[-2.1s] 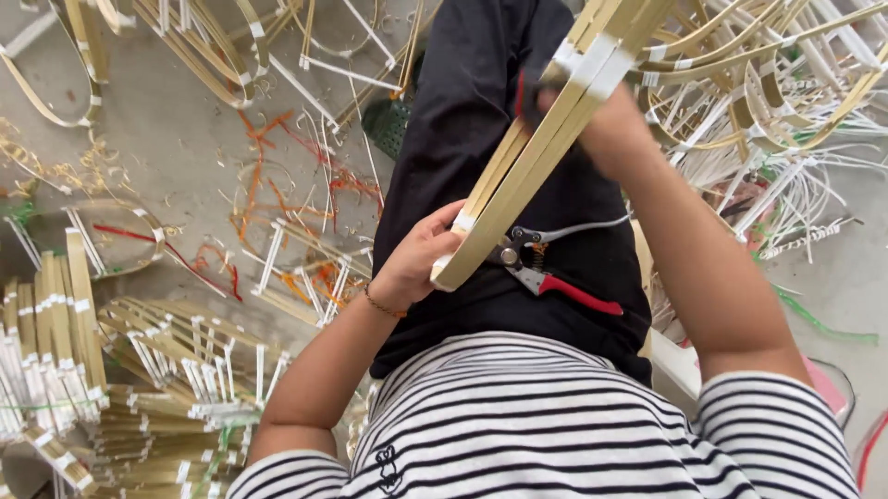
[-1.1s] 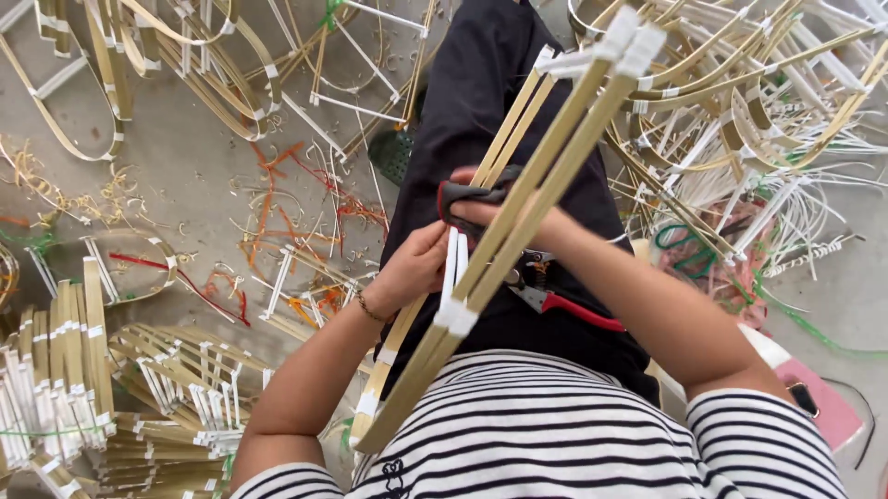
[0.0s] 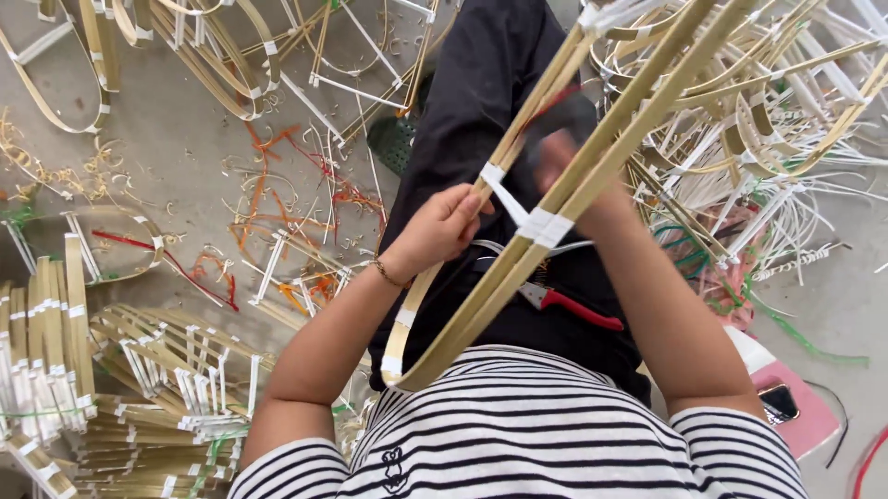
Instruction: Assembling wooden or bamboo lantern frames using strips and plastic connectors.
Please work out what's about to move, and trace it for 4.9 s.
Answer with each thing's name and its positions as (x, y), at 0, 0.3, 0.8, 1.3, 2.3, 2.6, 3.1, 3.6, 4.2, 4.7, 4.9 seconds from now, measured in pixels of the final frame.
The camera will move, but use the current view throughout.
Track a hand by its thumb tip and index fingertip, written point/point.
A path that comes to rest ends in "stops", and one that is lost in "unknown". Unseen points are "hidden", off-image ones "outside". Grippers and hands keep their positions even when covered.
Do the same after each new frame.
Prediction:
U-shaped bamboo frame: (548, 173) (526, 175) (651, 136) (565, 88) (578, 107) (513, 86) (401, 130) (358, 200) (529, 83) (454, 17) hidden
dark cloth with red trim: (558, 128) (547, 84) (653, 69) (543, 122) (530, 143) (527, 149) (526, 127) (498, 155) hidden hidden hidden
left hand: (478, 196)/(489, 213) (492, 239)/(498, 236) (472, 236)/(492, 215) (482, 234)/(494, 229) (471, 212)/(492, 191) (481, 214)/(488, 205) (467, 208)/(490, 193) (483, 211)/(494, 192) (482, 258)/(507, 260) (393, 139)/(399, 110) outside
right hand: (539, 158)/(527, 141) (543, 100)/(553, 82) (654, 53)/(637, 78) (526, 137)/(542, 106) (546, 134)/(541, 109) (497, 170)/(503, 145) (512, 134)/(523, 122) (489, 176)/(517, 112) (611, 159)/(619, 68) (607, 101)/(604, 72) (613, 101)/(622, 74)

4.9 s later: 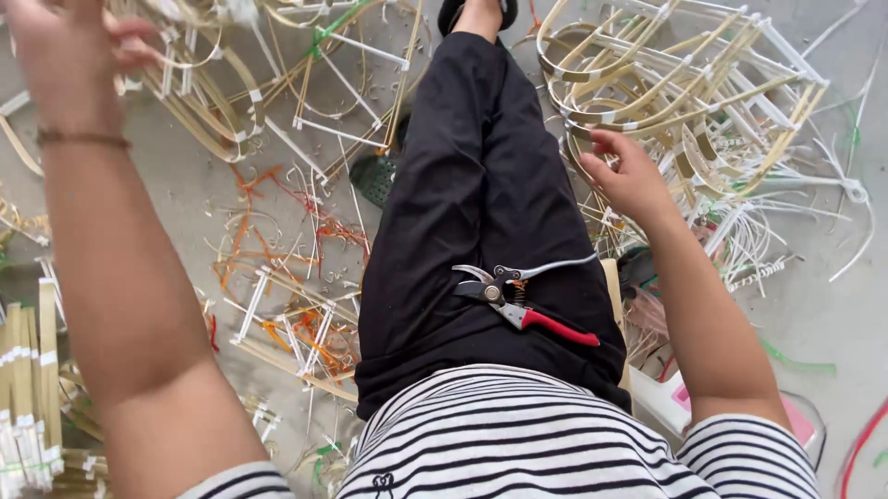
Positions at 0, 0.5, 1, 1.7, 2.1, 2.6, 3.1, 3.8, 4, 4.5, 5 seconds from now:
U-shaped bamboo frame: hidden (648, 29) (565, 47) (490, 165) (500, 171) (469, 212) (448, 218) (363, 369) (387, 396) (409, 415) (405, 411)
red-handled pruning shears: (516, 304) (516, 304) (516, 304) (516, 304) (516, 304) (516, 304) (516, 304) (547, 306) (584, 280) (521, 317) (547, 299)
left hand: outside (465, 245)/(444, 195) (429, 192)/(425, 172) (371, 199)/(402, 228) (355, 171)/(380, 131) (296, 157)/(316, 95) (301, 127)/(312, 86) (419, 243)/(437, 237) (437, 262)/(452, 265) (466, 286)/(474, 291) (462, 284)/(481, 261)
right hand: (584, 160)/(592, 135) (614, 105)/(631, 60) (574, 196)/(571, 185) (607, 129)/(588, 92) (582, 171)/(567, 137) (553, 272)/(548, 219) (527, 305)/(515, 245) (574, 338)/(569, 275) (608, 323)/(593, 289) (534, 357)/(530, 338) (558, 357)/(532, 294)

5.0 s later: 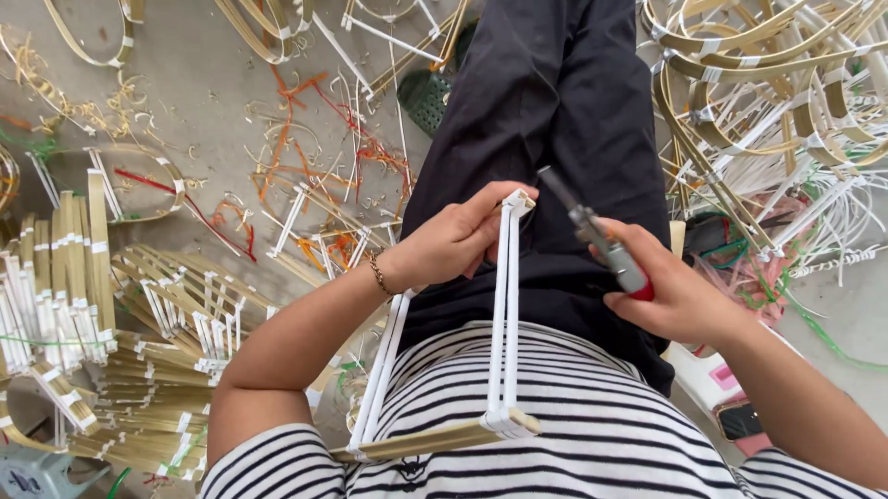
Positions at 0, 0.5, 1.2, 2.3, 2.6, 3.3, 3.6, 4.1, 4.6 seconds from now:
U-shaped bamboo frame: (437, 347) (435, 340) (419, 327) (534, 64) hidden hidden hidden hidden hidden
U-shaped bamboo frame: hidden hidden hidden hidden hidden (573, 1) (548, 59) (562, 84) (735, 132)
red-handled pruning shears: (604, 243) (574, 243) (567, 236) (535, 222) stops
left hand: (510, 219)/(532, 194) (509, 217)/(531, 197) (502, 214)/(523, 197) (445, 145)/(449, 104) outside (424, 8)/(467, 26) (392, 34)/(432, 68) (442, 116)/(444, 62) (499, 224)/(490, 160)
right hand: (607, 307)/(586, 236) (599, 292)/(593, 205) (587, 276)/(577, 217) (594, 167)/(594, 134) (639, 78)/(666, 30) (552, 230)/(564, 214) (666, 172)/(728, 82) (727, 92)/outside (727, 98)/(756, 14)

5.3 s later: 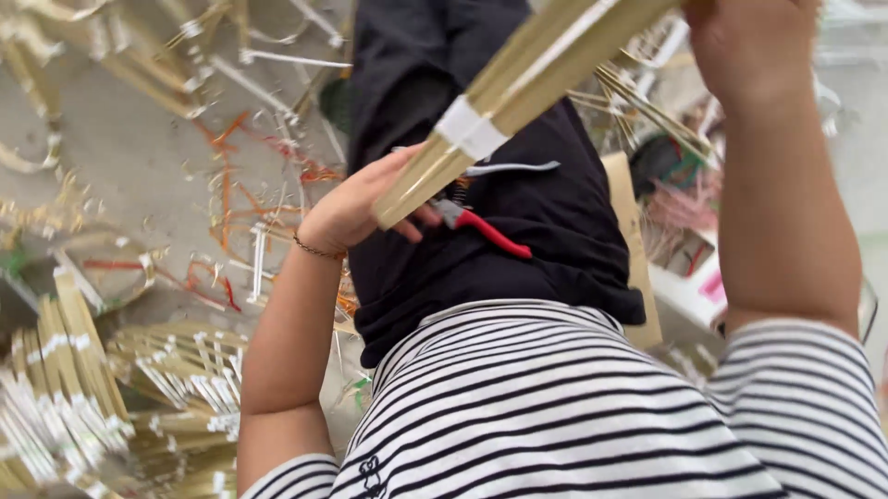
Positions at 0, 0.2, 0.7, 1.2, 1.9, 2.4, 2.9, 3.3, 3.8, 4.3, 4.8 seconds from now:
U-shaped bamboo frame: (541, 69) (503, 83) (533, 87) (627, 23) outside (559, 18) (482, 116) (457, 118) (372, 72) (419, 106) (491, 114)
dark cloth with red trim: hidden (650, 163) (645, 159) (643, 142) outside (533, 118) (445, 82) (435, 114) (513, 120) (502, 97) (510, 10)
left hand: (405, 162)/(435, 153) (477, 182)/(498, 161) (477, 164)/(490, 143) (470, 185)/(491, 151) (463, 201)/(481, 149) (432, 215)/(452, 169) (432, 188)/(457, 188) (442, 195)/(457, 203) (314, 128)/(333, 121) (454, 178)/(479, 190) (451, 176)/(470, 195)

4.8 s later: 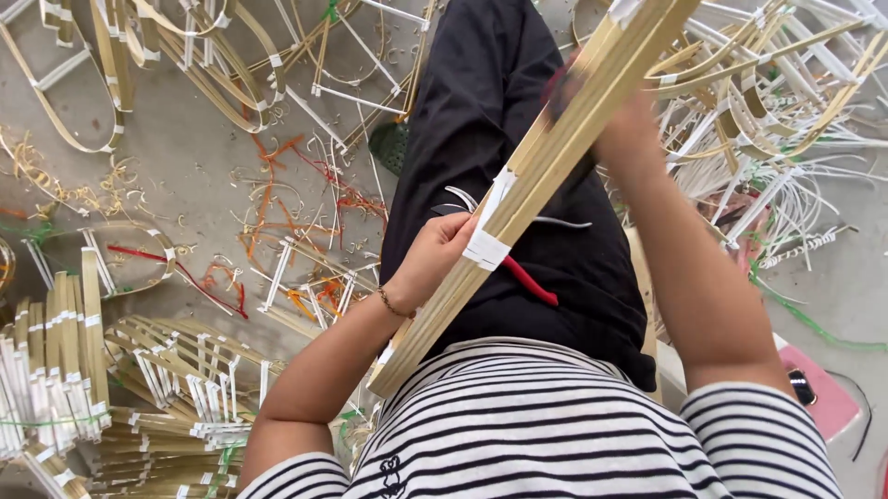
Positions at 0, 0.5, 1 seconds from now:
U-shaped bamboo frame: (527, 173) (523, 162) (501, 84)
dark cloth with red trim: (562, 94) (552, 76) (578, 102)
left hand: (481, 218)/(493, 239) (478, 218)/(492, 237) (457, 225)/(465, 220)

